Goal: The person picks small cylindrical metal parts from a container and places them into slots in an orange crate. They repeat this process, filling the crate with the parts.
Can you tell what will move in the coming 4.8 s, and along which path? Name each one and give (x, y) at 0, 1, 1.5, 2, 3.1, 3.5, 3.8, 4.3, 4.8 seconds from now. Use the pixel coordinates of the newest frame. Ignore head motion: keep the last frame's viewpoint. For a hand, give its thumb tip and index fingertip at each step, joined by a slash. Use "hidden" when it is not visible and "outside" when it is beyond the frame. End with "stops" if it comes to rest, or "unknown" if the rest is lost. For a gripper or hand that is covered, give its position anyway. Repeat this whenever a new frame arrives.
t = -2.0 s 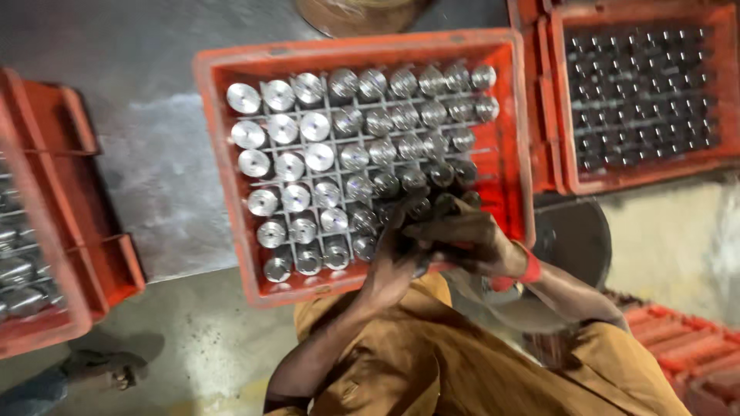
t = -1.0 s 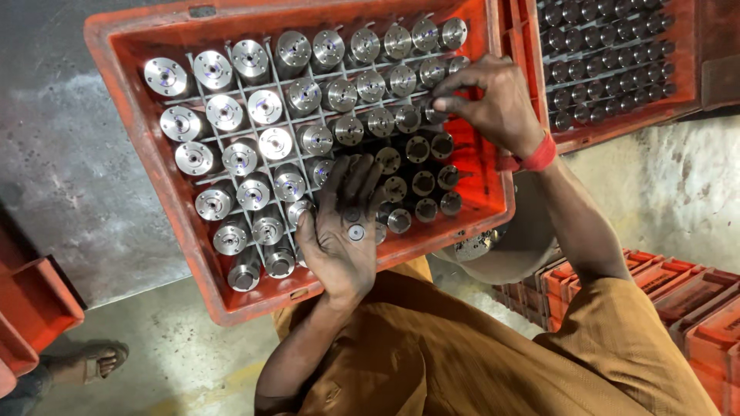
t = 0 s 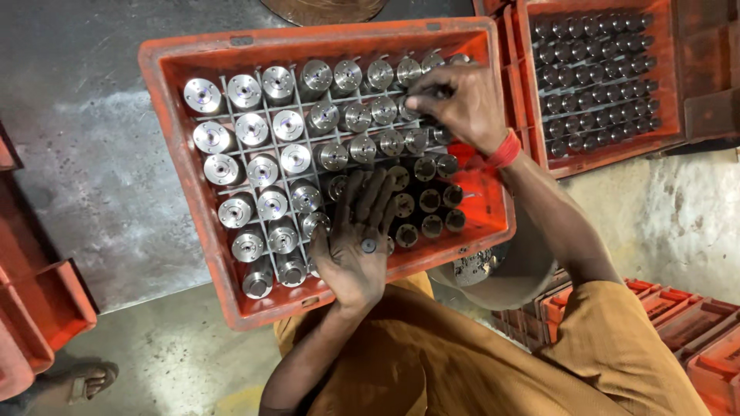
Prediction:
small round metal cap: (369, 245) (431, 101) hidden hidden hidden hidden hidden hidden hidden
left hand: (313, 223)/(361, 172) (315, 227)/(357, 178) (319, 222)/(357, 175) (321, 212)/(364, 187) (352, 207)/(390, 178) (361, 190)/(382, 203) (356, 196)/(371, 223) (357, 199)/(374, 223) (361, 195)/(378, 223)
right hand: (415, 98)/(421, 93) (436, 102)/(439, 95) outside outside (352, 226)/(347, 219) (446, 134)/(440, 117) (464, 106)/(462, 99) (459, 83)/(461, 75) (457, 67)/(465, 60)

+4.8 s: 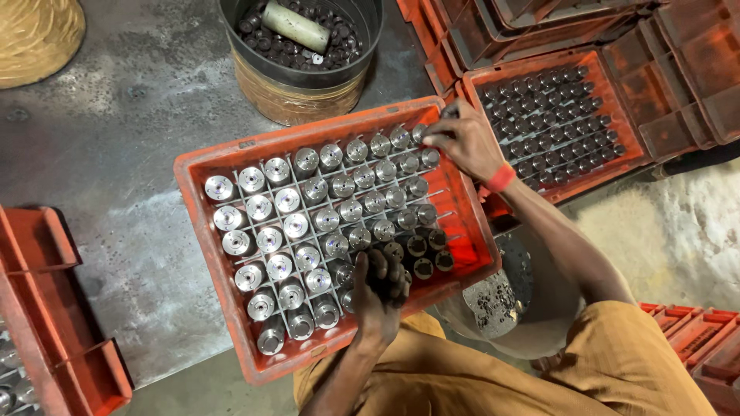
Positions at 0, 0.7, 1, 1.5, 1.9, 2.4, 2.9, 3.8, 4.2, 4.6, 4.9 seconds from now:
handful of dark metal caps: (379, 273) (382, 276) (380, 277) (382, 277) (393, 273) (370, 277) (353, 285) (367, 275) (370, 281) (359, 288) (378, 268)
left hand: (360, 253)/(379, 276) (360, 255)/(386, 281) (357, 254)/(385, 280) (359, 255)/(385, 281) (372, 253)/(394, 271) (337, 260)/(364, 221) (318, 265)/(349, 222) (348, 261)/(361, 251) (349, 258)/(362, 257) (339, 263)/(353, 252) (376, 268)/(382, 258)
right hand: (428, 135)/(433, 129) (435, 142)/(434, 134) (415, 137)/(418, 128) (400, 125)/(400, 118) (401, 223)/(390, 211) (379, 132)/(381, 125) (382, 282)/(367, 264) (375, 173)/(370, 165) (393, 188)/(393, 176) (372, 162)/(369, 156) (400, 263)/(389, 256)

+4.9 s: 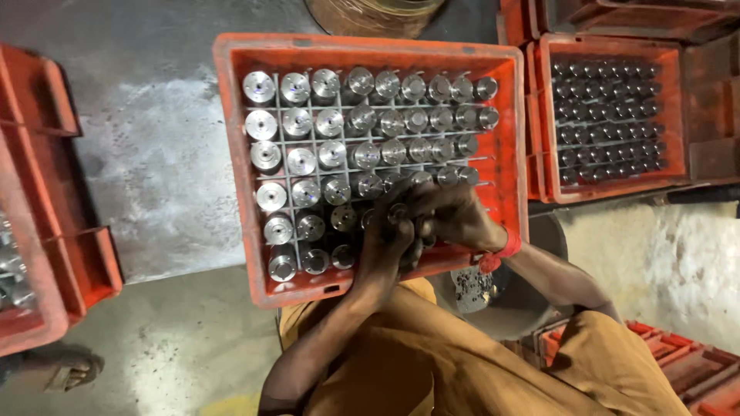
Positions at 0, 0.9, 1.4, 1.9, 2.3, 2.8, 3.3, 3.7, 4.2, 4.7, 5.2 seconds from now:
handful of dark metal caps: (395, 220) (376, 237) (371, 245) hidden hidden hidden hidden hidden hidden hidden hidden
small round metal cap: hidden hidden (373, 260) (382, 261) (373, 261) (377, 261) (402, 220) hidden hidden hidden hidden
left hand: (395, 219)/(401, 210) (352, 224)/(378, 199) (314, 235)/(355, 180) (325, 224)/(372, 176) (312, 243)/(352, 181) (315, 233)/(358, 179) (294, 313)/(293, 218) (296, 289)/(300, 206) (292, 260)/(301, 188) (288, 245)/(306, 183) (313, 199)/(338, 170)
right hand: (424, 219)/(413, 209) (412, 235)/(396, 220) (428, 192)/(427, 187) (413, 255)/(395, 244) (442, 222)/(435, 212) (408, 266)/(396, 246) (414, 228)/(413, 217) (425, 73)/(425, 61) outside/(341, 5) outside outside/(374, 19)

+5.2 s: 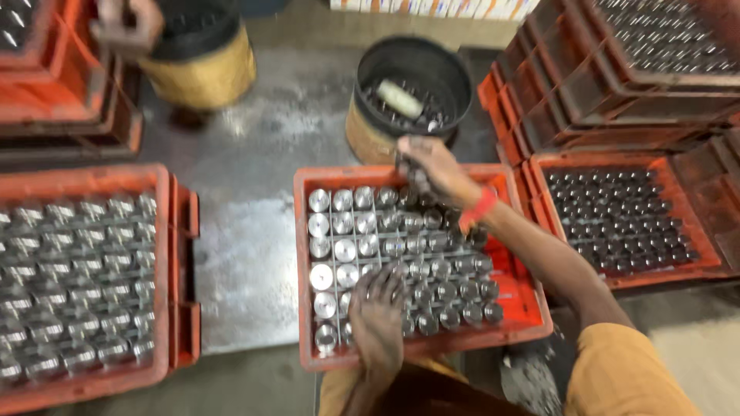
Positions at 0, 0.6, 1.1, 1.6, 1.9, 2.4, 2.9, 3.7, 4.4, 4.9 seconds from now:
handful of dark metal caps: (413, 173) (418, 323) (373, 329) (418, 332) (413, 326) (374, 327) (394, 335) (398, 327) (401, 329) (390, 329)
left hand: (356, 290)/(377, 268) (398, 308)/(421, 303) (350, 305)/(373, 331) (394, 304)/(422, 303) (388, 299)/(409, 304) (350, 303)/(375, 313) (383, 304)/(401, 328) (385, 296)/(405, 320) (379, 308)/(401, 326) (374, 306)/(389, 315)
right hand: (404, 147)/(400, 159) (457, 276)/(450, 268) (427, 247)/(433, 242) (427, 342)/(416, 306) (447, 295)/(456, 288) (461, 277)/(461, 260) (429, 277)/(429, 265) (426, 221)/(429, 217) (438, 229)/(441, 221) (427, 199)/(425, 193)

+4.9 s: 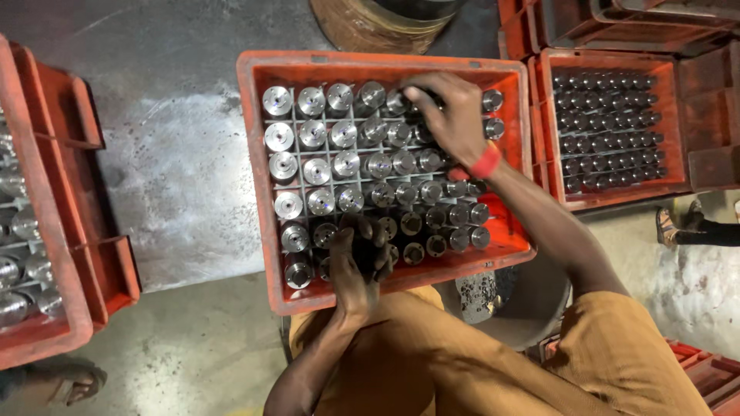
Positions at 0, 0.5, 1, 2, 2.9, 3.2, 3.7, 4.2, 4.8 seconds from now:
handful of dark metal caps: (365, 251) (375, 243) (386, 242) (379, 239) (375, 238) (357, 242) (349, 254) (353, 245) (345, 249)
left hand: (347, 227)/(364, 236) (359, 219)/(379, 229) (393, 230)/(380, 189) (360, 218)/(373, 201) (381, 231)/(368, 192) (323, 221)/(349, 188) (284, 243)/(326, 184) (286, 244)/(333, 185) (286, 256)/(327, 190)
right hand: (411, 96)/(409, 88) (435, 160)/(405, 132) (414, 221)/(397, 214) (392, 230)/(379, 211) (399, 222)/(388, 209) (405, 169)/(405, 160) (387, 201)/(383, 188) (408, 211)/(405, 202) (389, 197)/(395, 188)

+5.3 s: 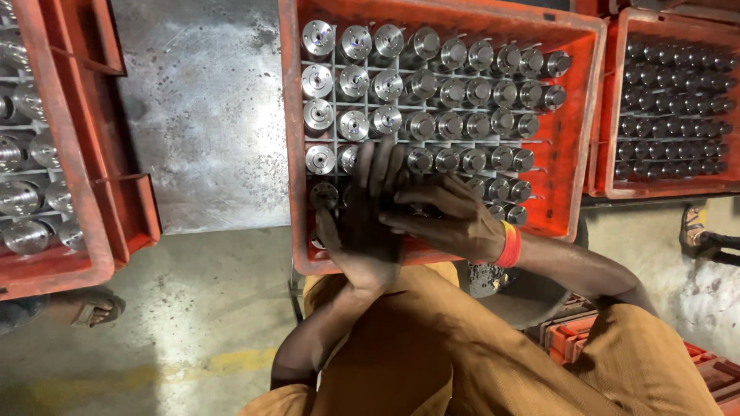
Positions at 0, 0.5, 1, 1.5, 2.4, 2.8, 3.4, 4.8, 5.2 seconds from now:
handful of dark metal caps: hidden hidden hidden hidden hidden hidden outside (354, 203) (374, 196)
left hand: (321, 201)/(377, 143) (311, 217)/(359, 152) (318, 211)/(363, 146) (275, 301)/(257, 194) (287, 332)/(223, 240) (270, 255)/(222, 220) (293, 274)/(239, 206) (337, 176)/(355, 162) (377, 187)/(362, 152)
right hand: (409, 244)/(397, 220) (455, 198)/(453, 179) (428, 200)/(427, 184) (432, 213)/(424, 200) outside outside outside (390, 112)/(391, 104) (403, 190)/(391, 172)

